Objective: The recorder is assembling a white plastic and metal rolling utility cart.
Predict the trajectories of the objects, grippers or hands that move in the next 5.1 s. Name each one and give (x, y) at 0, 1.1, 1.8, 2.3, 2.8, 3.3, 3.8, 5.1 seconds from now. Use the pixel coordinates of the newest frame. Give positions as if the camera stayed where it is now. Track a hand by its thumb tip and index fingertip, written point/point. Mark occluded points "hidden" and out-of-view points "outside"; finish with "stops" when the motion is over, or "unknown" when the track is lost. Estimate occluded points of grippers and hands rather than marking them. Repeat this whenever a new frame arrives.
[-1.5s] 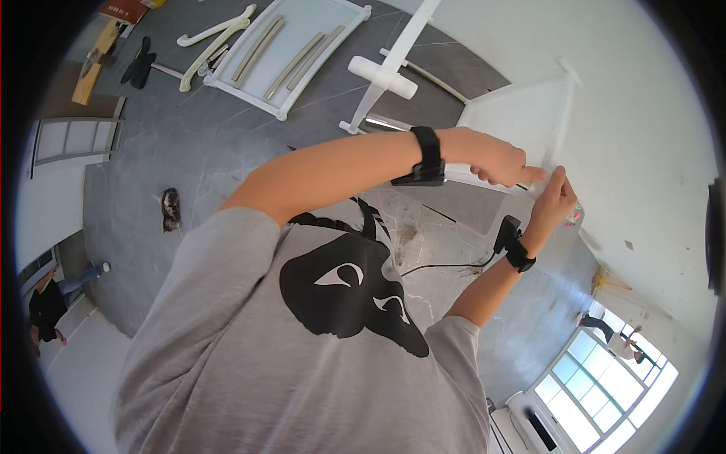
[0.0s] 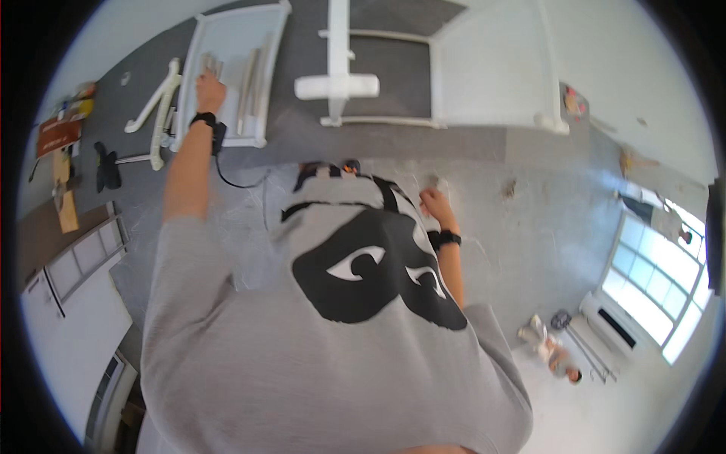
white plastic cart tray: (338, 62) (350, 34) (359, 43) (379, 37) (381, 31) (405, 42) (405, 48) outside
white plastic cart tray: (497, 66) (501, 69) (490, 67) (479, 100) (479, 109) (481, 99) (484, 114) (477, 71)
metal tube: (388, 120) (367, 128) (408, 116) (444, 137) (447, 156) (455, 155) (460, 151) (421, 125)
metal tube: (389, 35) hidden (391, 69) (394, 87) (391, 89) (389, 91) (360, 123) (360, 123)
left hand: (216, 83)/(209, 72) (243, 138)/(232, 130) (277, 112)/(274, 100) (328, 130)/(324, 90) (335, 147)/(330, 104) (333, 127)/(334, 86) (330, 123)/(361, 100) (352, 127)/(359, 113)
right hand: (422, 194)/(419, 196) (382, 128)/(384, 117) (383, 125)/(387, 116) (383, 140)/(388, 131) (376, 152)/(390, 144) (382, 145)/(396, 139) (394, 140)/(409, 135) (367, 146)/(379, 147)

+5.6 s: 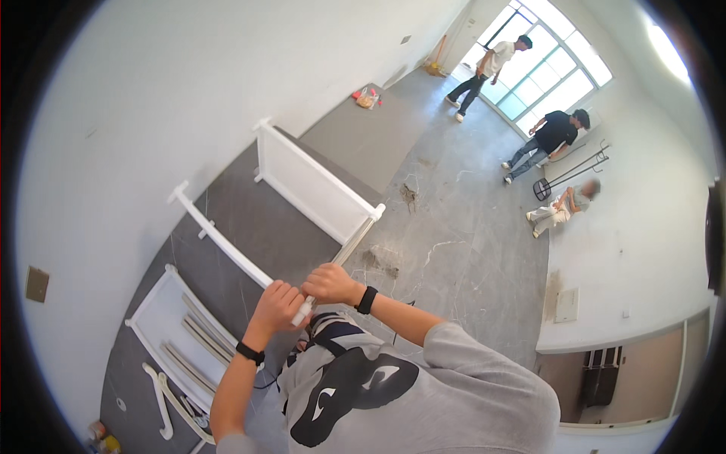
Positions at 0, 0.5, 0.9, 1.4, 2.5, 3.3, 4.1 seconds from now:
white plastic cart tray: (233, 250) (228, 250) (226, 253) (234, 262) (242, 260) (239, 260) (234, 223)
white plastic cart tray: (312, 184) (313, 191) (315, 186) (318, 192) (328, 184) (331, 183) (302, 158)
metal tube: (343, 254) (340, 257) (338, 260) (336, 258) (332, 256) (329, 256) (321, 206)
left hand: (309, 312)/(298, 304) (304, 316)/(297, 302) (302, 316)/(296, 303) (290, 317)/(285, 303) (301, 317)/(284, 294) (305, 303)/(296, 296) (311, 241)/(299, 234)
right hand: (310, 297)/(311, 288) (322, 312)/(325, 303) (310, 296)/(310, 291) (309, 310)/(310, 302) (386, 227)/(386, 214) (359, 206)/(363, 226) (336, 158)/(338, 169)

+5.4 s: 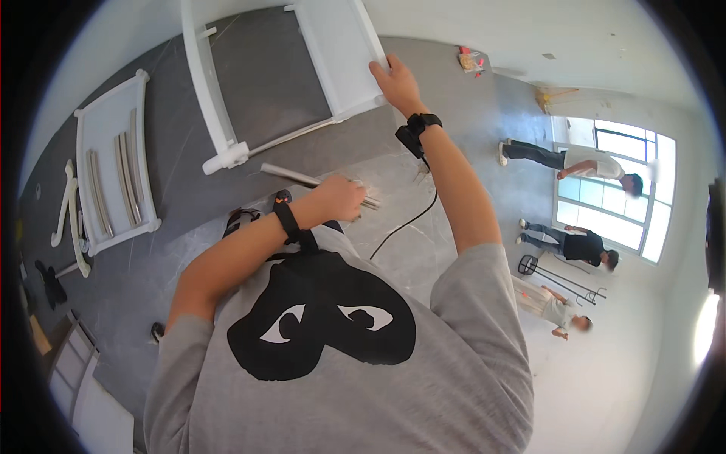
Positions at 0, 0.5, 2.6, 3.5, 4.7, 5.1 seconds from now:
white plastic cart tray: (208, 91) (208, 91) (220, 56) (283, 104) (263, 121) (256, 120)
white plastic cart tray: (340, 51) (342, 37) (352, 41) (363, 110) (370, 120) (378, 122)
metal tube: (320, 185) (196, 231) (113, 187) stops
metal tube: (289, 136) (289, 136) (296, 132) (315, 170) (318, 184) (316, 181)
left hand: (356, 205)/(350, 195) (204, 225)/(203, 226) (250, 161)/(231, 157) (292, 189)/(264, 199) (285, 213)/(268, 203) (263, 208)/(269, 178)
right hand: (373, 63)/(381, 66) (380, 65)/(391, 67) (339, 273)/(339, 269) (279, 181)/(283, 176) (279, 192)/(280, 188) (278, 190)/(279, 183)

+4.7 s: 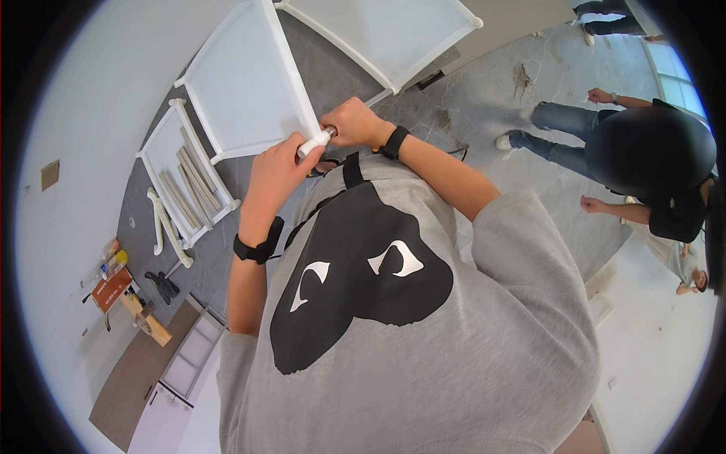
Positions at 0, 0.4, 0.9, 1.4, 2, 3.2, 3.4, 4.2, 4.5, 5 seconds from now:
white plastic cart tray: (244, 85) (247, 85) (249, 89) (251, 87) (224, 78) (270, 100) (262, 88) stops
white plastic cart tray: (380, 32) (390, 30) (356, 1) (355, 14) outside outside outside (351, 33) (361, 47) (307, 43)
metal tube: (357, 113) (357, 110) (370, 104) (366, 99) (394, 76) (472, 21) (501, 34) (553, 51) (562, 83) (643, 80)
left hand: (319, 152)/(304, 148) (302, 154)/(293, 126) (319, 244)/(316, 242) (303, 183)/(276, 159) (286, 105)/(274, 89) (354, 89)/(350, 68) (371, 75)/(349, 47) (495, 110)/(474, 88) (509, 139)/(485, 117) (434, 171)/(417, 147)
right hand: (325, 135)/(326, 131) (325, 133)/(324, 127) (332, 131)/(329, 125) (326, 134)/(322, 127) (329, 101)/(341, 94) outside/(461, 8) outside/(511, 17) (613, 20)/(610, 8) (547, 123)/(544, 101) (617, 72)/(623, 66)

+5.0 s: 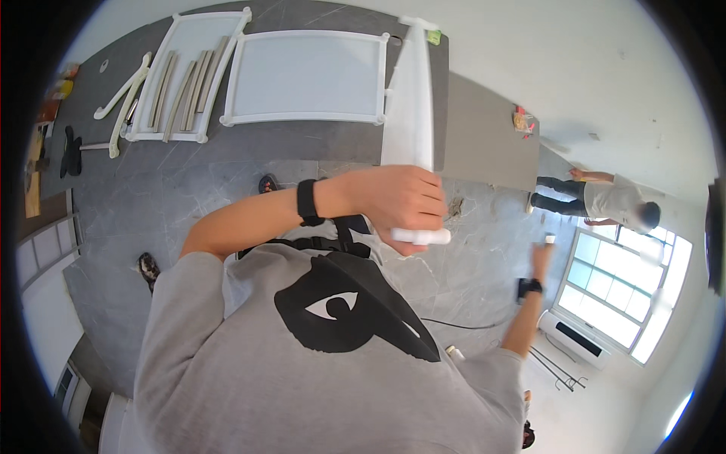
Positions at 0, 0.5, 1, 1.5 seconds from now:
white plastic cart tray: (411, 119) (376, 130) (375, 112) (453, 106)
metal tube: (548, 241) (383, 50) (216, 93) (216, 93)
left hand: (419, 236)/(421, 219) (400, 240)/(404, 221) (412, 190)/(419, 162) (392, 167)/(409, 137)
right hand: (530, 230)/(537, 228) (414, 82)/(402, 58) (379, 210)/(381, 199) (407, 153)/(395, 147)

